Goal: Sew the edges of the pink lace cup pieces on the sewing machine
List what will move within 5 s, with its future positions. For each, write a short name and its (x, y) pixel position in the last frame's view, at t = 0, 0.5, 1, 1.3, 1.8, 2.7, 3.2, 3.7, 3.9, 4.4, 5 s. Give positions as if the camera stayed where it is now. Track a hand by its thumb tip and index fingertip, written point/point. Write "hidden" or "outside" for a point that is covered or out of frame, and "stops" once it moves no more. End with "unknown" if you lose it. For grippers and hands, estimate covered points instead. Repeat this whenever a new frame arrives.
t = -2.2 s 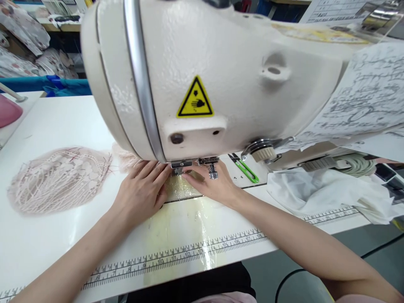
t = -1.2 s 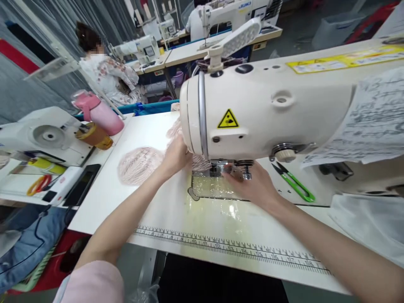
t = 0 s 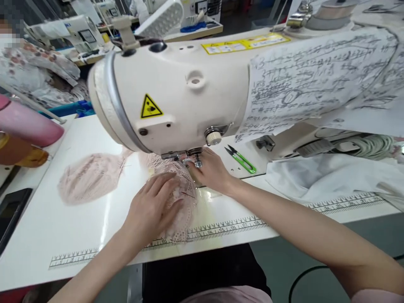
pink lace cup piece: (175, 198) (174, 203) (168, 197) (168, 194) (167, 191) (155, 185) (161, 176) (166, 183) (169, 186) (168, 186) (165, 186)
left hand: (180, 198)/(182, 186) (178, 186)/(180, 169) (169, 180)/(175, 165) (167, 180)/(174, 166) (168, 180)/(175, 164) (142, 221)/(153, 207) (158, 181)/(164, 178) (166, 181)/(174, 172) (170, 184)/(178, 167) (169, 184)/(178, 167) (162, 182)/(175, 166)
right hand: (191, 161)/(182, 161) (191, 166)/(183, 173) (189, 167)/(180, 173) (188, 167)/(179, 172) (186, 167)/(180, 169) (189, 169)/(179, 172) (181, 175)/(181, 178) (182, 173)/(181, 182) (180, 179)/(176, 183) (178, 181)/(176, 186) (176, 181)/(175, 185)

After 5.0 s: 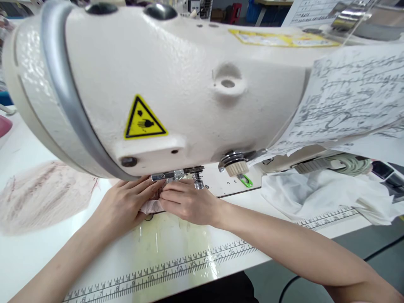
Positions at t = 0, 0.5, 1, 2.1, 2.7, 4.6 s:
pink lace cup piece: (151, 200) (154, 200) (155, 196) (158, 196) (155, 194) (154, 187)
left hand: (148, 201)/(165, 180) (153, 200)/(164, 179) (156, 199)/(163, 175) (153, 201)/(166, 187) (150, 199)/(166, 183) (155, 195)/(166, 184)
right hand: (166, 199)/(165, 204) (168, 192)/(166, 198) (179, 183)/(179, 193) (177, 183)/(173, 188) (170, 191)/(165, 196) unknown

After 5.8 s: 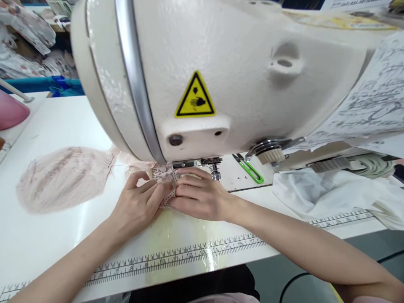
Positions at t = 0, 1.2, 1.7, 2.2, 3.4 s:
pink lace cup piece: (161, 178) (168, 188) (168, 188) (170, 186) (165, 181)
left hand: (163, 190)/(168, 190) (167, 195)/(180, 171) (171, 196)/(179, 171) (169, 194)/(180, 173) (153, 179)/(160, 172)
right hand: (174, 196)/(176, 201) (174, 200)/(177, 201) (181, 191)/(181, 196) (190, 177)/(188, 186) (184, 182)/(177, 188)

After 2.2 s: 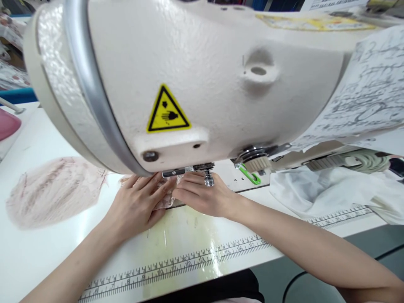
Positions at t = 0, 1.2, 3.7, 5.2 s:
pink lace cup piece: (164, 194) (159, 188) (150, 181) (149, 178)
left hand: (165, 202)/(174, 179) (147, 187)/(154, 179) (166, 194)/(173, 177) (166, 193)/(169, 170)
right hand: (184, 183)/(183, 193) (179, 188)/(173, 195) (179, 182)/(174, 181) (176, 185)/(172, 173)

